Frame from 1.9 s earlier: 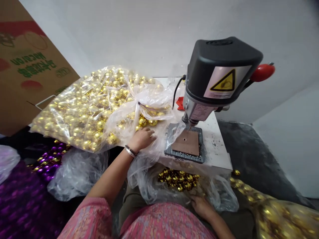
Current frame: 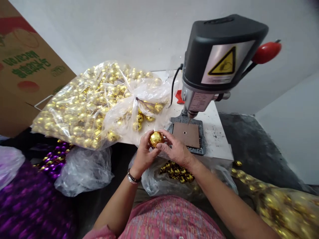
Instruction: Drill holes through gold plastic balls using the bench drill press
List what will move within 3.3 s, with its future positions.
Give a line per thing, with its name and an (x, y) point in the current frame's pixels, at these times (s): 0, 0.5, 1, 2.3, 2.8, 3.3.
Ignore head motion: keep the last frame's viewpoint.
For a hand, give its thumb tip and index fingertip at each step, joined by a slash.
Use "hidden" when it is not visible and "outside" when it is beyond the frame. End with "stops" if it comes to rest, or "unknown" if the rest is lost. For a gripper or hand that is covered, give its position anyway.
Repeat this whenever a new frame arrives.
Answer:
drill press lever with red knob: (263, 55) (263, 55) (263, 55) (263, 55) (263, 55) (252, 66)
gold plastic ball: (156, 139) (180, 154) (182, 158) (185, 128) stops
left hand: (161, 146)/(154, 131) (178, 159)/(177, 145) (185, 166)/(181, 151) (188, 135)/(186, 127) stops
right hand: (157, 142)/(156, 130) (176, 160)/(181, 142) unknown

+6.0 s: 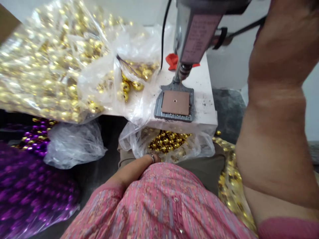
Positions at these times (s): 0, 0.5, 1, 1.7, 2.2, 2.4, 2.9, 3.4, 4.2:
drill press lever with red knob: hidden (246, 30) (245, 29) (249, 21) (251, 15) (252, 13) (288, 21) (248, 64) (237, 41)
gold plastic ball: hidden hidden (139, 93) (162, 96) (171, 94) (174, 96) stops

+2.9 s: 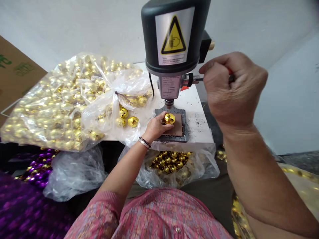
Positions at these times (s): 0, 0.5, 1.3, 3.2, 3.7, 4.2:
drill press lever with red knob: (229, 76) (215, 100) (202, 84) hidden (207, 66) (215, 98)
gold plastic ball: (133, 122) (133, 122) (133, 122) (164, 118) (169, 120) (170, 119)
left hand: (171, 126)/(167, 112) (172, 127)/(169, 113) (172, 127)/(170, 117) (168, 120)/(166, 116) (173, 124)/(169, 113) (173, 125)/(170, 114)
right hand: (208, 67)/(197, 76) (205, 93)/(192, 90) (210, 81)/(195, 83) unknown

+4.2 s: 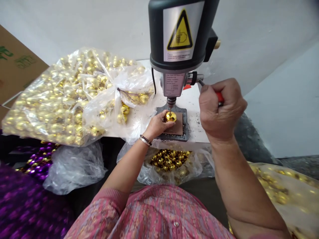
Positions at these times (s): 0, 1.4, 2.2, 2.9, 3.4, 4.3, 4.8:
drill press lever with red knob: (218, 98) (209, 76) (207, 79) (205, 78) (205, 78) hidden hidden
gold plastic ball: hidden hidden (142, 119) (157, 117) (167, 117) (165, 116) (168, 117)
left hand: (174, 123)/(171, 113) (145, 121)/(146, 116) (142, 118)/(143, 115) (159, 116)/(160, 110) (171, 119)/(169, 116) (168, 115)/(167, 109) (171, 119)/(170, 112)
right hand: (204, 89)/(200, 98) (226, 56)/(219, 74) (224, 58)/(215, 79) (221, 57)/(215, 79) (220, 56)/(213, 79) unknown

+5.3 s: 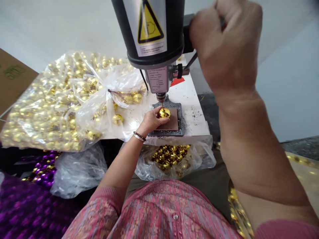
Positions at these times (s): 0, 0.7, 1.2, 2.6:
drill press lever with red knob: hidden (201, 93) (197, 98) (194, 67)
left hand: (168, 119)/(163, 108) (169, 120)/(165, 108) (169, 120)/(167, 109) (126, 116)/(127, 109)

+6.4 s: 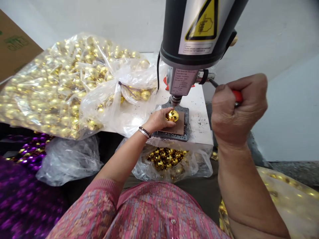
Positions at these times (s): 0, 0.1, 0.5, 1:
drill press lever with red knob: (234, 96) (234, 96) (225, 103) (213, 94)
right hand: (222, 88)/(224, 97) (221, 89)/(221, 97) (216, 96)/(213, 101) (216, 102)/(213, 103)

